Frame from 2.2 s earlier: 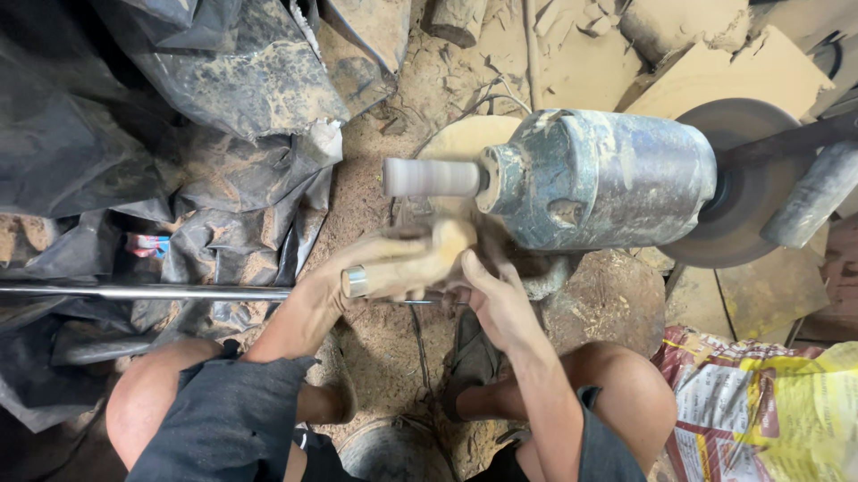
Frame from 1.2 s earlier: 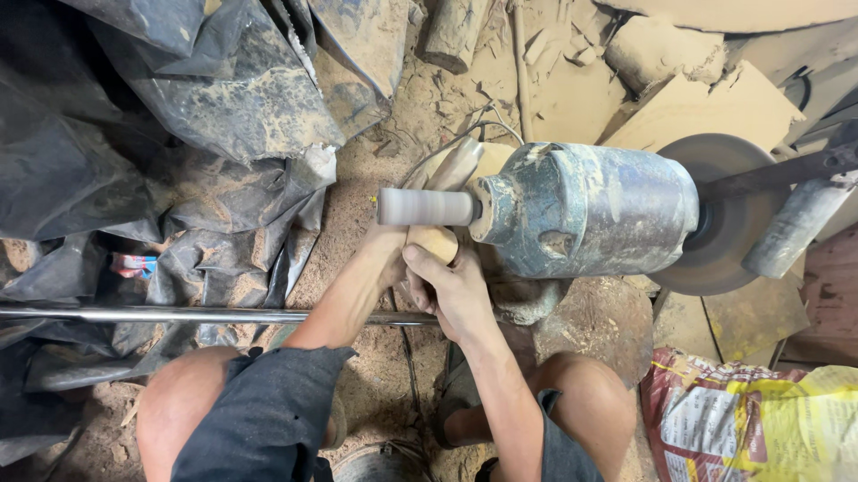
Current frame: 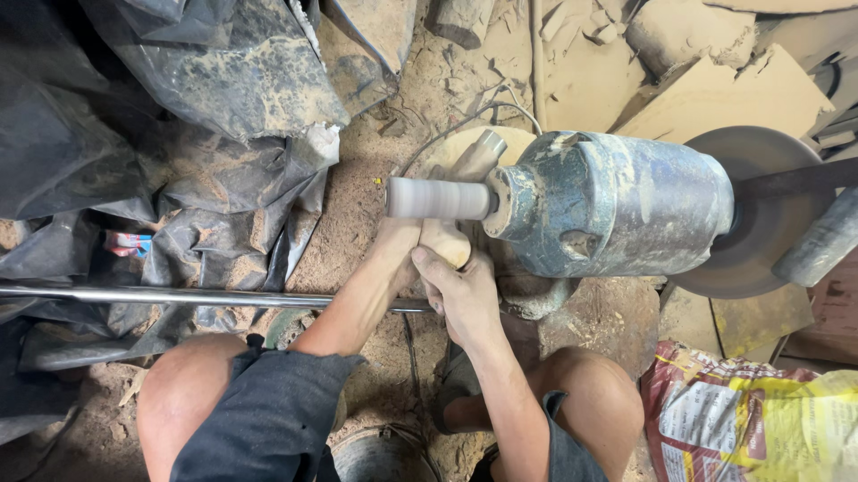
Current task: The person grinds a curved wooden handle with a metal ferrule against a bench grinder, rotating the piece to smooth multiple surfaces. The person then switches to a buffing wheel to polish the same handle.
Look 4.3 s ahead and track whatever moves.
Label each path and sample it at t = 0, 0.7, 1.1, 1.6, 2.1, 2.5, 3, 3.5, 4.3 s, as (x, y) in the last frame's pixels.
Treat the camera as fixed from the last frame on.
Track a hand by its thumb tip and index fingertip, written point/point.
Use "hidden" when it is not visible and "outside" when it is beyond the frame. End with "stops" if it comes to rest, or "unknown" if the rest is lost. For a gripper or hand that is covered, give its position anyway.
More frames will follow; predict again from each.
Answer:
curved wooden handle with metal ferrule: (452, 187) (461, 167) (456, 168) (440, 211) (441, 205) (436, 223) (438, 235) (454, 180) (436, 264)
left hand: (434, 191)/(453, 197) (427, 165)/(448, 169) (425, 171)/(447, 175) (415, 202)/(438, 204) (419, 196)/(441, 197) (408, 208)/(434, 213) (415, 216)/(440, 213) (433, 160)/(456, 167) (407, 239)/(445, 242)
right hand: (420, 254)/(425, 267) (423, 226)/(425, 224) (423, 230)/(423, 231) (425, 271)/(431, 279) (430, 261)/(437, 271) (430, 285)/(437, 288) (441, 291)/(442, 298) (444, 238)/(447, 255) (441, 327)/(430, 323)

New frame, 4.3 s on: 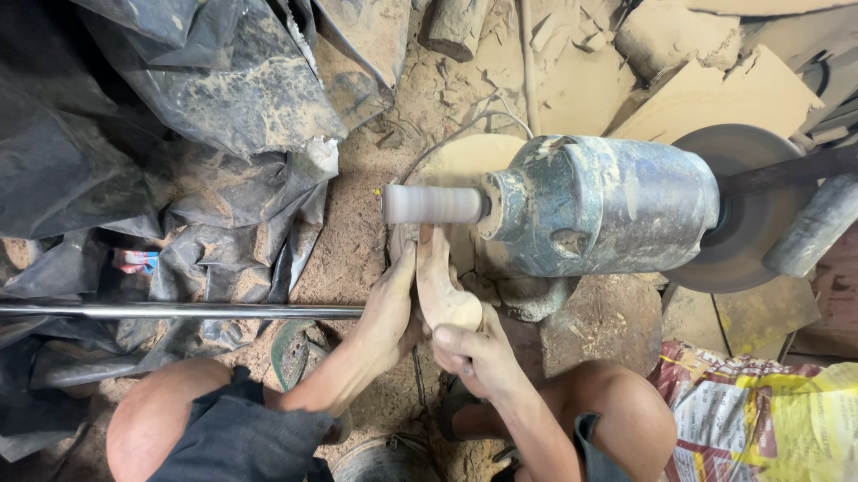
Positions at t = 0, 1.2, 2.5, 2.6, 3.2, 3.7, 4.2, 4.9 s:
curved wooden handle with metal ferrule: (434, 270) (437, 251) (433, 269) (432, 276) (437, 198) (436, 271) (437, 192) (430, 253)
left hand: (405, 247)/(442, 250) (416, 221)/(449, 228) (403, 235)/(423, 226) (404, 242)/(428, 235) (423, 196)/(438, 206) (406, 235)/(425, 225) (419, 190)/(436, 198) (405, 229)/(436, 235)
right hand: (440, 331)/(430, 329) (444, 308)/(439, 315) (447, 322)/(429, 325) (448, 333)/(429, 334) (450, 253)/(442, 270) (452, 322)/(433, 325) (435, 257)/(434, 266) (433, 316)/(438, 322)

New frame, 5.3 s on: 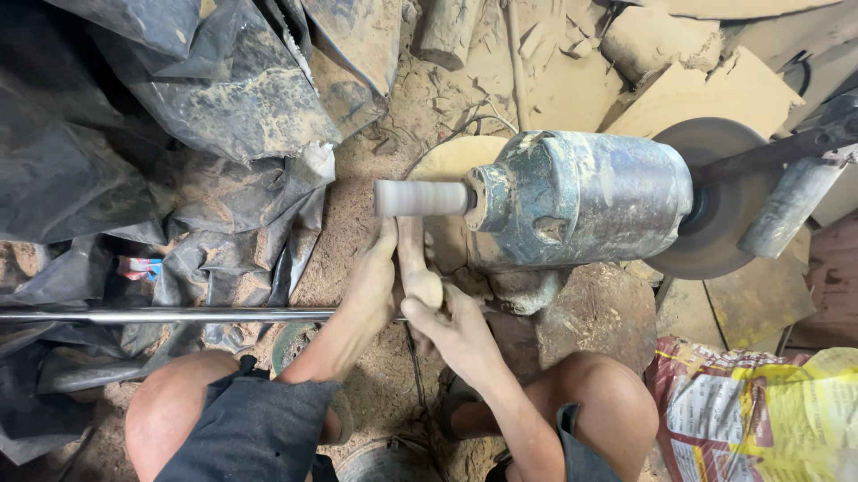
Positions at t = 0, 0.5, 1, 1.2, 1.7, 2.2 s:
curved wooden handle with metal ferrule: (412, 250) (416, 239) (409, 229) (407, 226) (411, 233) (414, 291)
left hand: (387, 218)/(416, 228) (387, 215)/(406, 221) (376, 197)/(412, 216) (363, 193)/(400, 201) (367, 191)/(371, 184) (393, 291)/(399, 301)
right hand: (413, 300)/(409, 304) (432, 282)/(410, 280) (429, 285)/(413, 265) (415, 289)/(407, 260) (424, 287)/(418, 260) (425, 287)/(406, 274)

